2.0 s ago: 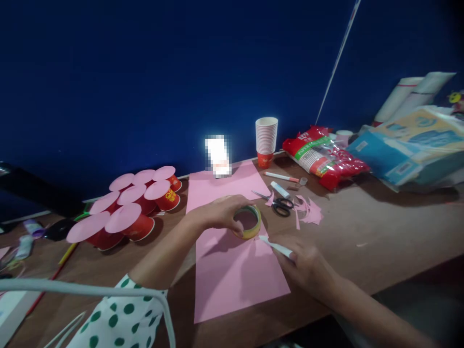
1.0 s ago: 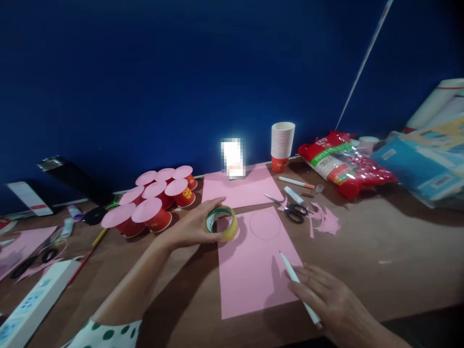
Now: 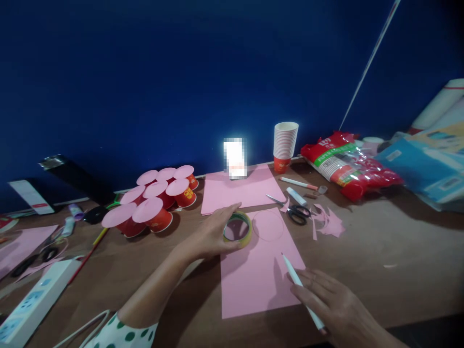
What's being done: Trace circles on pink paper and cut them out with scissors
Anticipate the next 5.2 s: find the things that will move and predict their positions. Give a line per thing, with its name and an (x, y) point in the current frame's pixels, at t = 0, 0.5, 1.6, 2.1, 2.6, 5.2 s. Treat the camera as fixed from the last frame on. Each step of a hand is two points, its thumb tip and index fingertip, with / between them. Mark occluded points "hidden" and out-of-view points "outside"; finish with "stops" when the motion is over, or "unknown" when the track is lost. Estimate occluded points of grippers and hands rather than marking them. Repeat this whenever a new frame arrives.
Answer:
left hand: (243, 245)/(242, 205) (199, 202)/(205, 197) (239, 252)/(224, 206) (235, 243)/(227, 210) (236, 250)/(224, 209) (239, 253)/(224, 210)
right hand: (321, 307)/(292, 290) (331, 309)/(293, 290) (322, 307)/(292, 290) (315, 297)/(293, 289) unknown

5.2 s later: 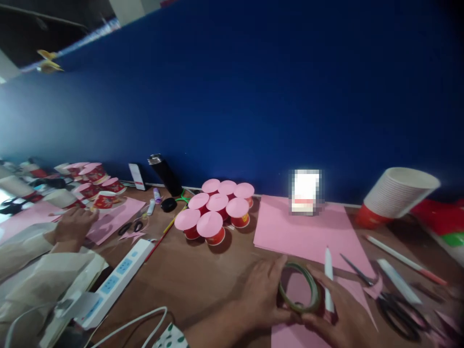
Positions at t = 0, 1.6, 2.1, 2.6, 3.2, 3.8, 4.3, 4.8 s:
white marker pen: hidden (389, 295) (376, 322) outside outside outside (407, 322) (336, 285)
left hand: (299, 323)/(287, 256) (295, 310)/(282, 254) (293, 309)/(280, 253) (292, 307)/(282, 256) (291, 310)/(281, 255) (299, 309)/(293, 263) (305, 334)/(327, 334) (306, 335)/(313, 333)

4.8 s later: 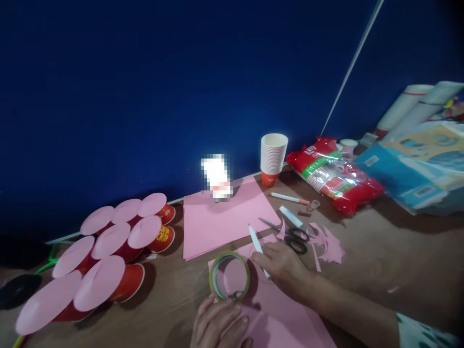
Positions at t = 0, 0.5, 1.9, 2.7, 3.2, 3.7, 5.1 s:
white marker pen: (259, 250) (286, 231) (279, 226) (203, 242) (198, 254) (200, 255) (247, 240)
left hand: (242, 327)/(245, 321) (236, 326)/(244, 319) (241, 297)/(238, 276) (237, 285)/(245, 288) (243, 286)/(248, 295) (245, 287)/(248, 294) (238, 294)/(249, 284)
right hand: (262, 261)/(257, 263) (283, 242)/(278, 244) (271, 228)/(260, 224) (199, 238)/(207, 245) (191, 253)/(202, 256) (194, 254)/(205, 257) (244, 236)/(248, 243)

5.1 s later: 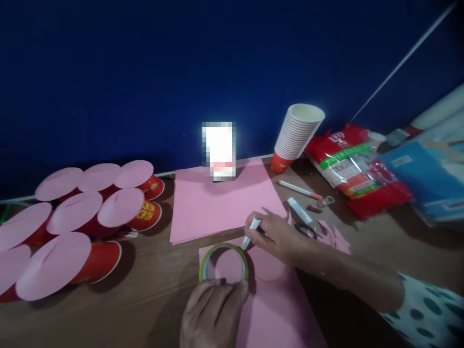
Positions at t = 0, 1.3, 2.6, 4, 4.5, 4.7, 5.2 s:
yellowish tape roll: (224, 269) (229, 271) (230, 281) (229, 277) (229, 268) (229, 272) (231, 275)
white marker pen: (250, 235) (269, 264) outside (160, 328) (160, 274) (161, 291) (170, 299)
left hand: (233, 297)/(248, 288) (242, 297)/(252, 290) (246, 304)/(252, 292) (264, 310)/(250, 282) stops
right hand: (247, 230)/(250, 238) (268, 267)/(264, 266) outside (150, 330)/(166, 320) (145, 267)/(166, 267) (147, 287)/(165, 285) (159, 303)/(172, 295)

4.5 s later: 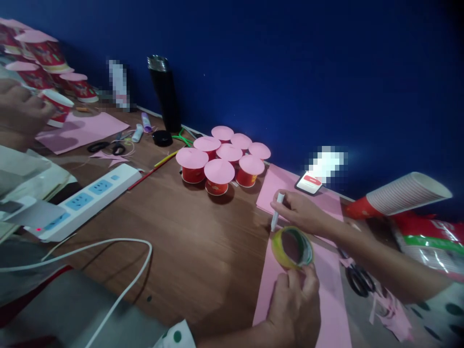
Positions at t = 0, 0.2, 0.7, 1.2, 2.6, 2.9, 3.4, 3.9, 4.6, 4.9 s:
yellowish tape roll: (292, 248) (292, 250) (292, 254) (292, 252) (293, 247) (298, 251) (314, 264) (309, 260) (305, 257) (305, 257)
white marker pen: (277, 212) (268, 222) (264, 231) (264, 229) (304, 202) (373, 236) outside outside (279, 283) (278, 281)
left hand: (313, 294)/(309, 269) (315, 294)/(309, 266) (313, 293)/(308, 266) (314, 295)/(308, 267) (309, 291)/(309, 265) (324, 311)/(322, 266) (307, 259)/(308, 224) (299, 267)/(312, 245) stops
right hand: (273, 202)/(281, 210) (263, 213)/(270, 220) (259, 228)/(264, 231) (259, 226)/(264, 228) (303, 195)/(305, 203) (381, 225)/(378, 240) outside/(430, 337) outside (279, 292)/(276, 275) (277, 290)/(276, 271)

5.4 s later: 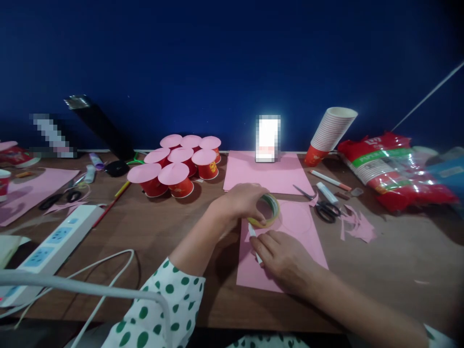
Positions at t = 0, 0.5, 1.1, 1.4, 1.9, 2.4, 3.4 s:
yellowish tape roll: (263, 210) (264, 209) (267, 211) (269, 204) (272, 184) (249, 177) (247, 179)
white marker pen: (254, 243) (281, 249) (327, 217) (326, 210) (321, 197) (322, 193) (259, 208)
left hand: (263, 220)/(269, 202) (265, 220)/(272, 201) (270, 223)/(277, 205) (267, 212)/(278, 181) (267, 188)/(265, 157) (257, 183)/(247, 157) (269, 208)/(274, 210)
right hand: (257, 252)/(252, 242) (286, 254)/(275, 246) (320, 228)/(316, 215) (320, 221)/(316, 209) (315, 220)/(310, 209) (328, 215)/(322, 196) (281, 235)/(277, 226)

